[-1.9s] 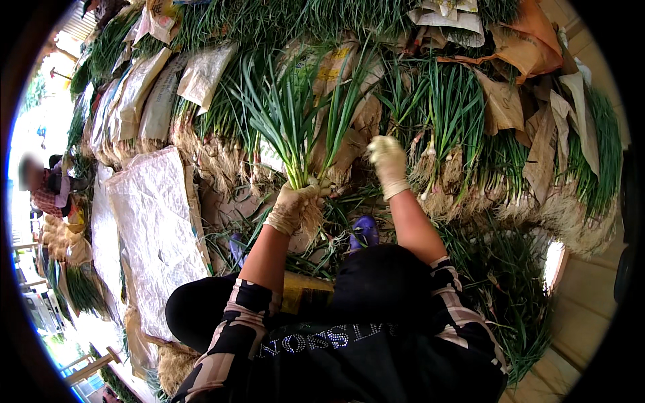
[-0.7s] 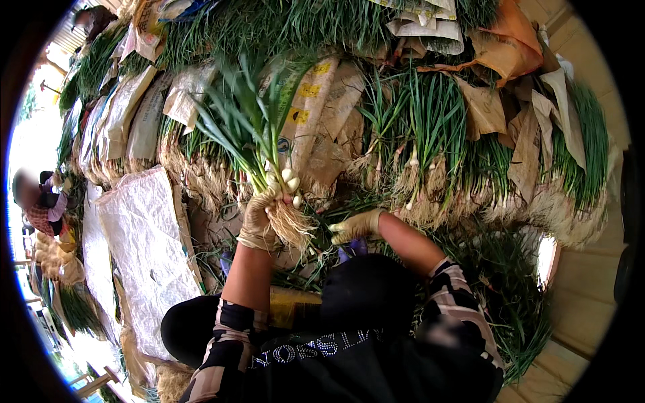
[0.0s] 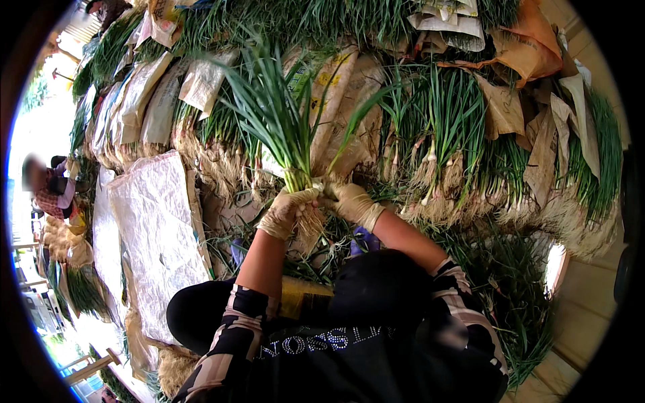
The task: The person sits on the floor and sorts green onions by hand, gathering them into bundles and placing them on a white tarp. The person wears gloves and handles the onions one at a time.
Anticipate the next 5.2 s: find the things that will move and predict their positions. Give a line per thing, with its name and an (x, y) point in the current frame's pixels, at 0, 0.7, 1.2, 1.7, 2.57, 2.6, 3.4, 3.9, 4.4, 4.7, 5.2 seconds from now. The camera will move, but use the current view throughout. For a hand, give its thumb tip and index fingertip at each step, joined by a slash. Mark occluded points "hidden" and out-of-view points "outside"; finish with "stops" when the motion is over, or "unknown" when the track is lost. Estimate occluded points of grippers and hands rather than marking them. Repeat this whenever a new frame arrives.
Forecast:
bunch of green onions: (286, 143) (287, 149) (293, 151) (302, 152) (307, 154) (306, 153) (293, 157) (289, 157) (300, 152) (308, 149) (323, 151)
single green onion: (353, 128) (340, 130) (347, 137) hidden hidden hidden hidden hidden hidden hidden hidden
left hand: (311, 192)/(316, 189) (317, 193)/(322, 190) (320, 195)/(324, 190) (326, 202)/(325, 200) (324, 212)/(324, 206) (324, 213)/(325, 207) (312, 218)/(314, 215) (308, 204)/(316, 204) (324, 201)/(325, 199) (330, 205)/(330, 200) (328, 214)/(327, 206)
right hand: (319, 203)/(325, 186) (341, 165)/(340, 162) (332, 204)/(329, 202) (321, 190)/(319, 177) (345, 98)/(336, 98) (348, 96)/(335, 98) (337, 151)/(332, 135) (331, 162)/(328, 167) (333, 192)/(334, 186) (366, 196)/(364, 188) (329, 79)/(331, 77)

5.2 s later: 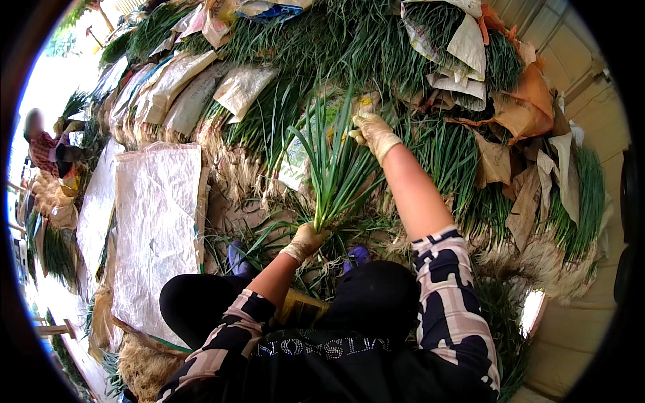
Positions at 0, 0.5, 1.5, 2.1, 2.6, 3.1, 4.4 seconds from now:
bunch of green onions: (333, 176) (335, 167) (306, 168) (366, 169) (322, 158) (336, 162) (307, 152)
single green onion: hidden hidden (406, 158) (407, 187) (342, 141) hidden hidden
single green onion: hidden hidden hidden hidden (436, 178) (414, 172) (351, 151)
left hand: (328, 232)/(327, 226) (329, 222)/(330, 216) (324, 196)/(332, 194) (374, 219)/(375, 220) (325, 190)/(335, 179) (352, 205)/(360, 200) (323, 202)/(330, 192)
right hand: (353, 115)/(353, 113) (447, 132)/(445, 126) (398, 271)/(401, 270) (376, 238)/(377, 235) (431, 216)/(426, 219) (393, 215)/(393, 206) (386, 198)/(391, 195)

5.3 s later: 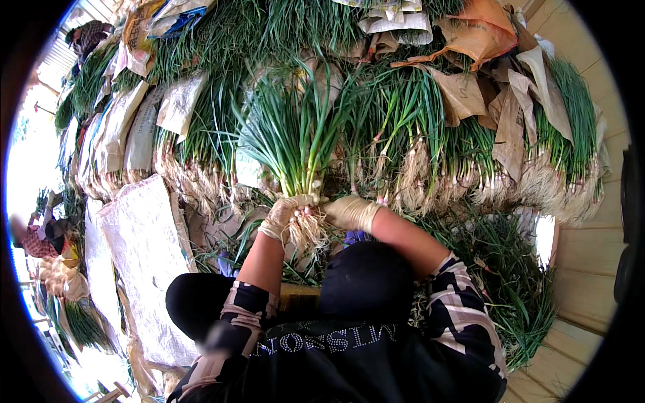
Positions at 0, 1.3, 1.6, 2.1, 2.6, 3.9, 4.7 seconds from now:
bunch of green onions: (290, 151) (251, 155) (246, 164) (226, 143) (217, 170) (263, 148) (250, 154)
single green onion: (322, 146) (291, 137) (287, 144) (244, 117) hidden hidden hidden
single green onion: hidden (353, 129) (353, 129) (353, 129) (341, 164) (314, 145) hidden
left hand: (305, 198)/(314, 194) (255, 207)/(263, 178) (263, 204)/(270, 186) (234, 194)/(242, 168) (216, 209)/(232, 192) (282, 191)/(290, 193) (270, 185)/(286, 175)
right hand: (325, 220)/(325, 207) (304, 206)/(305, 210) (348, 185)/(351, 183) (317, 232)/(316, 229) (311, 251)/(301, 235) (318, 154)/(311, 162) (373, 132)/(364, 137)

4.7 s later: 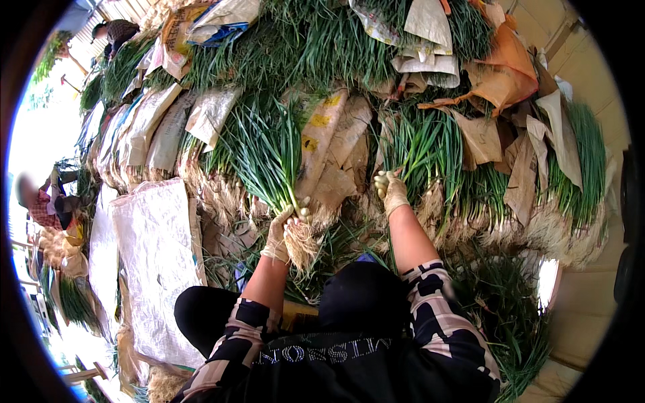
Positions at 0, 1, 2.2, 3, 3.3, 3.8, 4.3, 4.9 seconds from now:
bunch of green onions: (274, 176) (258, 191) (271, 189) (269, 187) (276, 184) (284, 178) (276, 178) (276, 168)
single green onion: (387, 151) (295, 172) hidden hidden hidden hidden hidden hidden
left hand: (290, 208)/(306, 200) (278, 220)/(286, 213) (281, 221)/(292, 208) (285, 218)/(295, 206) (302, 219)/(308, 217) (304, 215)/(313, 210) (284, 207)/(301, 201) (300, 180)/(314, 169)
right hand: (391, 168)/(383, 171) (384, 189)/(388, 189) (304, 182)/(306, 185) (339, 213)/(339, 204) (305, 193)/(306, 181) (316, 181)/(318, 179) (349, 244)/(348, 237) (398, 266)/(400, 260)

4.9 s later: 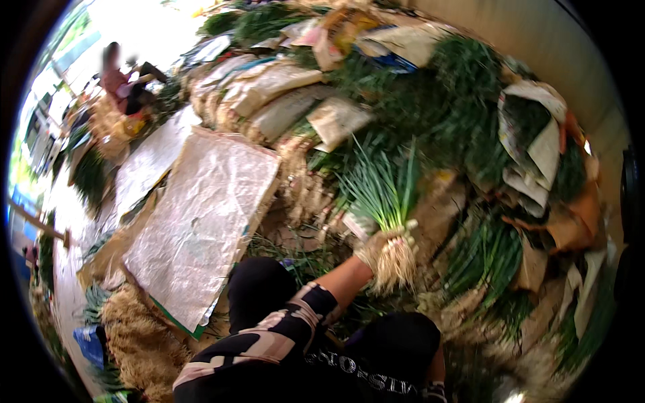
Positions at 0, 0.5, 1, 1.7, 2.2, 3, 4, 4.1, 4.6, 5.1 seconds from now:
bunch of green onions: (388, 207) (410, 157) (350, 168) (327, 181) (337, 189) (316, 191) (306, 197) (302, 200) (289, 188) (273, 179)
left hand: (403, 228)/(416, 226) (374, 207)/(375, 206) (288, 214)/(289, 208) (272, 226)/(280, 219) (271, 239)/(274, 225) (256, 239)/(261, 228) (242, 248)/(245, 239) (241, 249)/(245, 240) (235, 241)/(237, 235) (226, 234)/(226, 227)
right hand: (412, 336)/(415, 332) (414, 311)/(418, 308) (493, 257)/(509, 246) (437, 221)/(434, 213) (458, 176)/(459, 180) (389, 207)/(386, 209) (384, 166)/(388, 146) (372, 175)/(373, 157) (431, 164)/(419, 175) (396, 175)/(396, 173)

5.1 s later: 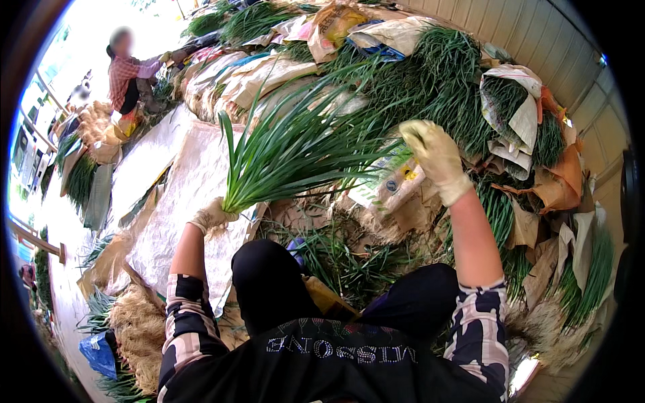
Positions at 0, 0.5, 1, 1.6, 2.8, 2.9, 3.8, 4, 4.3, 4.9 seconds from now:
bunch of green onions: (280, 161) (291, 165) (303, 168) (274, 156) (306, 169) (310, 170) (277, 163) (275, 163) (280, 170) (271, 180)
left hand: (237, 218)/(236, 212) (243, 220)/(244, 213) (252, 225)/(253, 218) (236, 221)/(237, 210) (246, 189)/(243, 184) (250, 189)/(247, 184) (213, 156)/(225, 138) (205, 153)/(218, 134) (210, 155)/(225, 136) (200, 165)/(211, 145)
right hand: (401, 138)/(400, 138) (375, 153)/(365, 146) (446, 106)/(437, 104) (416, 114)/(413, 116) (373, 158)/(376, 144) (371, 162)/(375, 150) (459, 165)/(463, 171) (448, 135)/(445, 131) (366, 168)/(363, 158) (432, 182)/(426, 186)

